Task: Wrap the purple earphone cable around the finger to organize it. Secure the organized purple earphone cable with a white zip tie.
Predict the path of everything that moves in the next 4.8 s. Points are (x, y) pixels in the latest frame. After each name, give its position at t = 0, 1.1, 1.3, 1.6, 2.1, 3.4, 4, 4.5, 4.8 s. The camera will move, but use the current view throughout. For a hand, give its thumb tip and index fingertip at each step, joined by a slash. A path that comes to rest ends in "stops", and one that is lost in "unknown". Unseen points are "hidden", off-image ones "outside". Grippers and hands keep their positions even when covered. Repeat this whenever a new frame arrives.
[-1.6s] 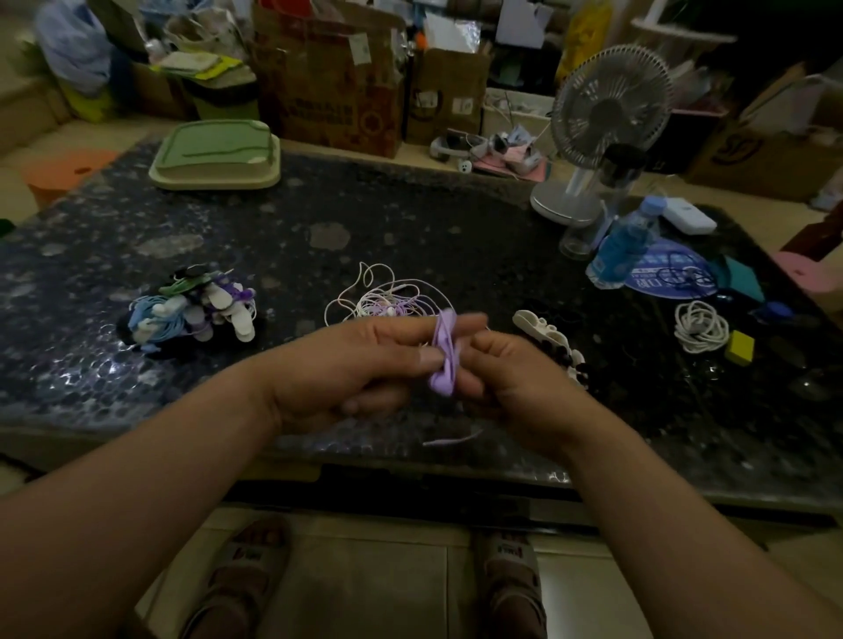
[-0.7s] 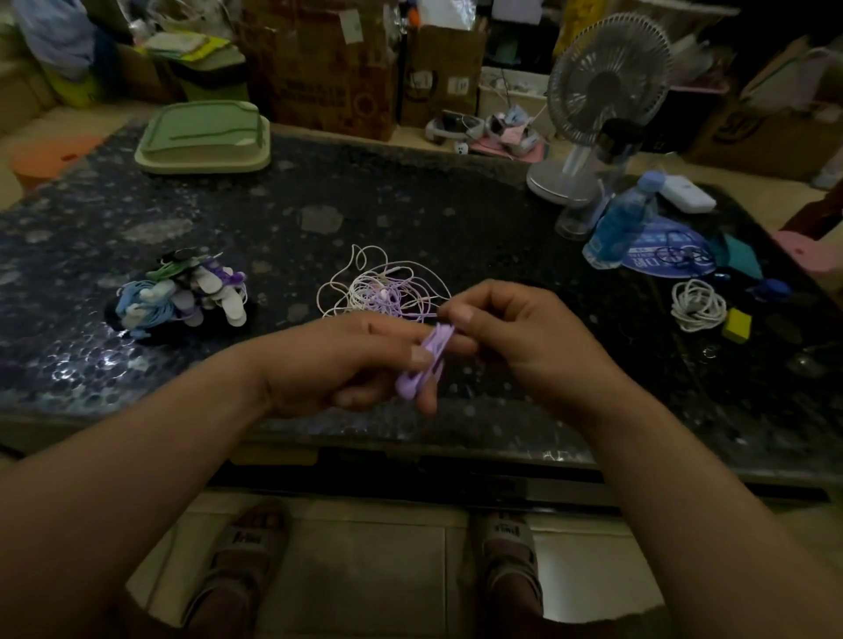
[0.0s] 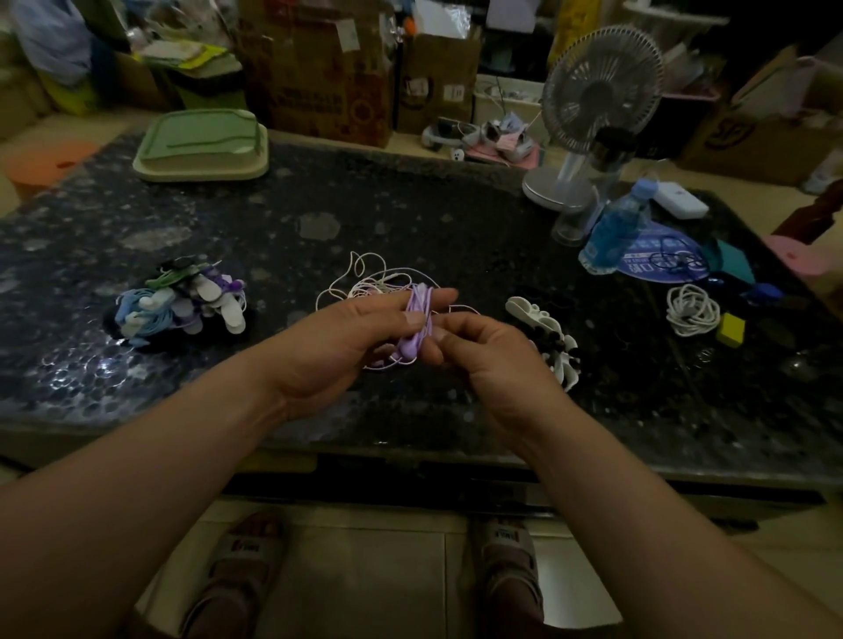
purple earphones: (416, 321) (434, 344) (436, 352) (461, 347) (476, 321) (484, 291) (493, 289) (521, 284) (516, 292)
white cable tie: (532, 314) (532, 314) (532, 314) (532, 314) (523, 304) (514, 316) (511, 315) (522, 305) (526, 311)
left hand: (422, 321)/(453, 301) (432, 309)/(429, 342) (437, 315)/(432, 351) (464, 311)/(457, 346) (468, 289)/(460, 327) (470, 257)/(473, 298) (483, 257)/(478, 301) (527, 291)/(510, 322) (543, 311)/(529, 339)
right hand: (432, 330)/(415, 328) (439, 321)/(424, 343) (448, 339)/(436, 355) (468, 326)/(458, 341) (538, 300)/(524, 312) (506, 291)/(496, 302) (503, 285)/(499, 297) (536, 254)/(501, 292) (526, 269)/(493, 280)

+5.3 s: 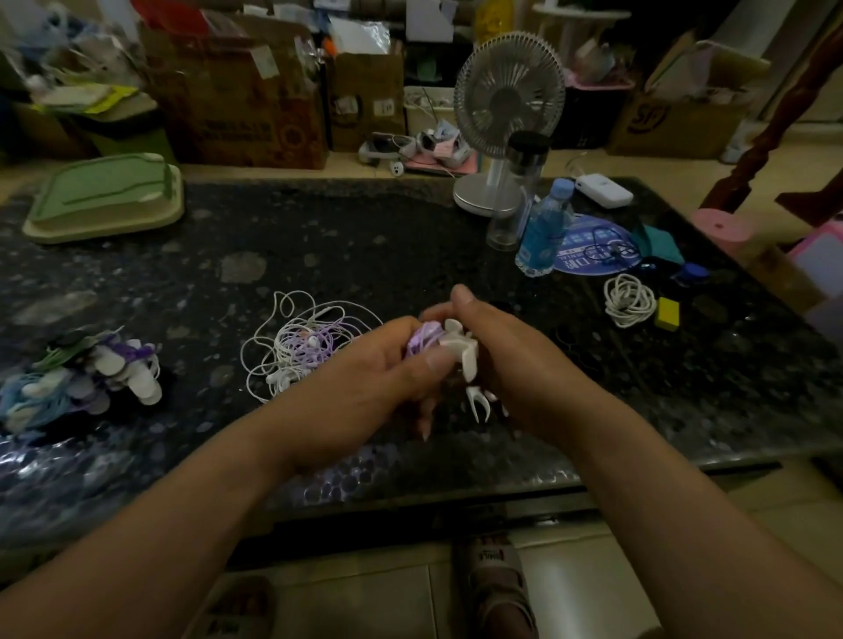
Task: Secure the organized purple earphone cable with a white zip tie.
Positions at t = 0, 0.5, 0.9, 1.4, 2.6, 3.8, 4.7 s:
purple earphones: (424, 339) (390, 320) (374, 349) (362, 376) (355, 342) (363, 342) (342, 318)
white cable tie: (458, 347) (424, 331) (413, 335) (417, 345) (376, 354) (355, 334) (337, 319)
left hand: (457, 353)/(449, 365) (411, 330)/(446, 335) (407, 328)/(434, 343) (401, 344)/(389, 387) (376, 346)/(374, 343) (350, 317)/(375, 308) (317, 307)/(349, 295)
right hand: (450, 289)/(414, 318) (411, 359)/(406, 330) (404, 344)/(409, 341) (399, 354)/(411, 357) (370, 383)/(358, 325) (390, 330)/(360, 317) (357, 361)/(353, 363)

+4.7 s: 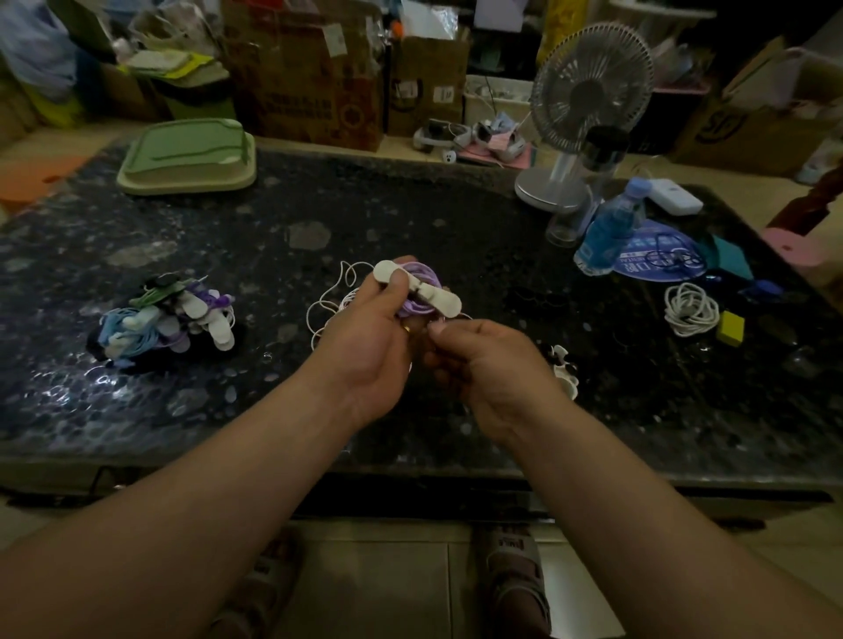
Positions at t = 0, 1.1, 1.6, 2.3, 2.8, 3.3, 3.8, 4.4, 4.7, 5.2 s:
purple earphones: (418, 289) (404, 320) (445, 324) (441, 318) (434, 323) (388, 320) (244, 333) (111, 300) (126, 295) (125, 306)
white cable tie: (419, 287) (401, 294) (446, 312) (440, 303) (443, 307) (395, 303) (256, 318) (133, 300) stops
left hand: (397, 275)/(425, 268) (399, 278)/(403, 271) (444, 299)/(466, 294) (452, 311)/(455, 292) (454, 322)/(460, 304) (381, 294)/(390, 267) (202, 327)/(212, 315) (103, 313)/(104, 280) (90, 311)/(104, 282) (211, 298)/(217, 280)
right hand: (428, 331)/(422, 333) (414, 364)/(424, 365) (477, 292)/(466, 301) (462, 301)/(467, 315) (461, 311)/(467, 316) (410, 307)/(402, 322) (268, 326)/(256, 334) (126, 297)/(154, 308) (135, 292)/(169, 299) (264, 295)/(270, 293)

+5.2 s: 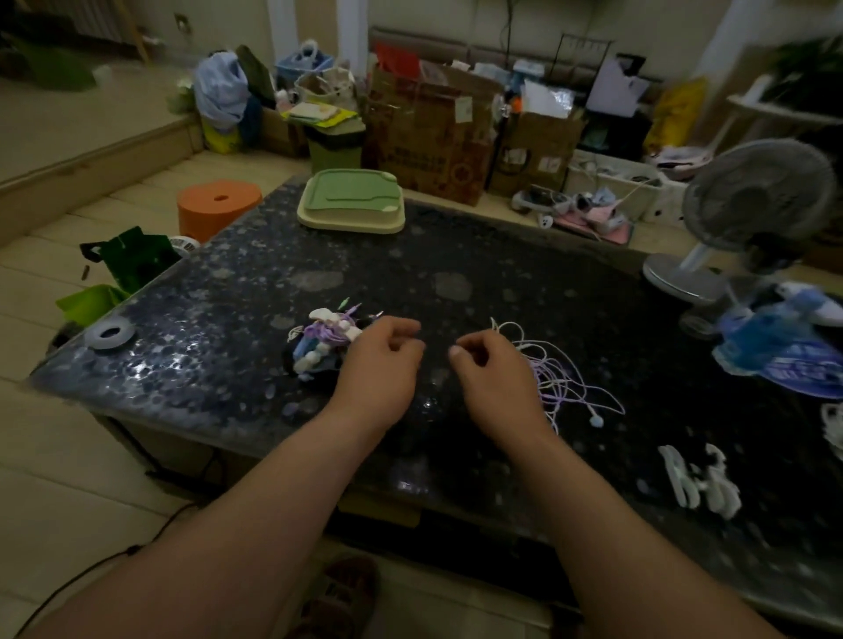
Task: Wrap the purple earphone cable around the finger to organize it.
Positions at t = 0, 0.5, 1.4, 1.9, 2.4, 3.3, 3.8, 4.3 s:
purple earphones: (541, 378) (541, 378) (676, 381) (666, 389) (777, 422) (659, 402) (584, 349) (591, 358)
left hand: (417, 340)/(420, 325) (503, 385)/(503, 386) (561, 359)/(563, 353) (625, 391)/(637, 374) (635, 423)/(636, 431) (616, 355)/(625, 383) (543, 293)/(541, 318) (566, 327)/(585, 356)
right hand: (454, 344)/(455, 343) (570, 405)/(561, 399) (674, 364)/(650, 365) (671, 365)/(632, 375) outside (666, 392)/(655, 341) (606, 452)/(616, 501) (583, 488)/(568, 488)

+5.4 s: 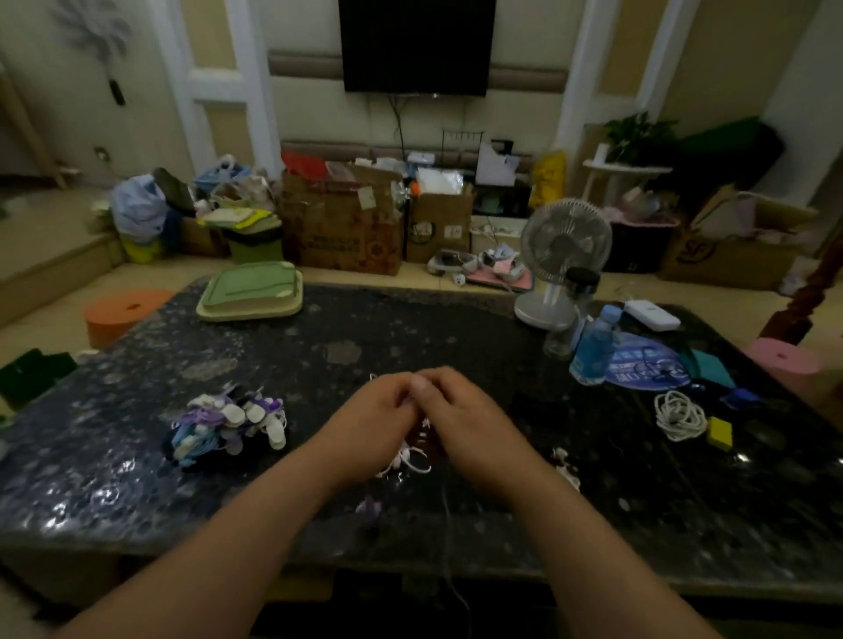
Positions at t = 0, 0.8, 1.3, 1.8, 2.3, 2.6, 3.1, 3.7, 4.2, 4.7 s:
purple earphones: (419, 441) (436, 411) (424, 439) (422, 432) (423, 441) (416, 457) (415, 448) (433, 458) (439, 453) (451, 462)
left hand: (428, 391)/(446, 403) (427, 411)/(430, 418) (412, 417)/(413, 425) (404, 436)/(405, 443) (407, 442)/(401, 455) (420, 467)/(419, 471) (420, 455)/(418, 465) (427, 468)/(449, 467) (436, 468)/(465, 433) (445, 474)/(465, 475)
right hand: (415, 373)/(406, 381) (470, 389)/(460, 410) (451, 409)/(435, 438) (437, 419)/(429, 432) (440, 418)/(440, 461) (418, 448)/(418, 480) (417, 446)/(411, 468) (449, 412)/(450, 431) (460, 406)/(454, 420) (465, 402)/(461, 416)

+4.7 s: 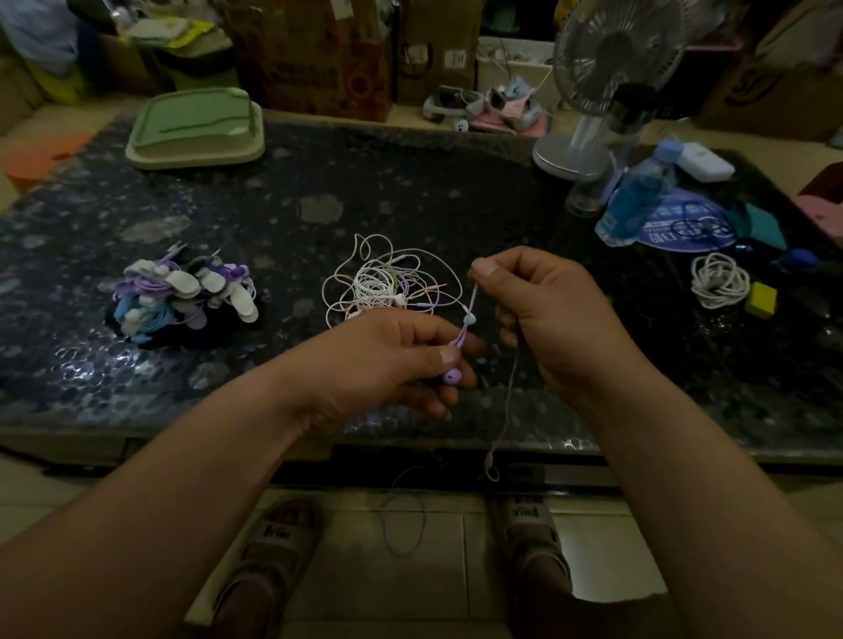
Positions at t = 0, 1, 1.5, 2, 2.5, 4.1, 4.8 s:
purple earphones: (460, 340) (426, 304) (419, 318) (437, 361) (451, 350) (452, 332) (424, 354)
left hand: (452, 356)/(477, 356) (426, 320)/(443, 259) (420, 323)/(440, 264) (433, 375)/(466, 354) (441, 371)/(500, 329) (458, 341)/(501, 302) (412, 367)/(436, 383)
right hand: (480, 265)/(473, 283) (429, 330)/(413, 349) (448, 320)/(435, 320) (446, 312)/(449, 303) (462, 279)/(450, 280) (438, 317)/(423, 341) (447, 306)/(442, 299)

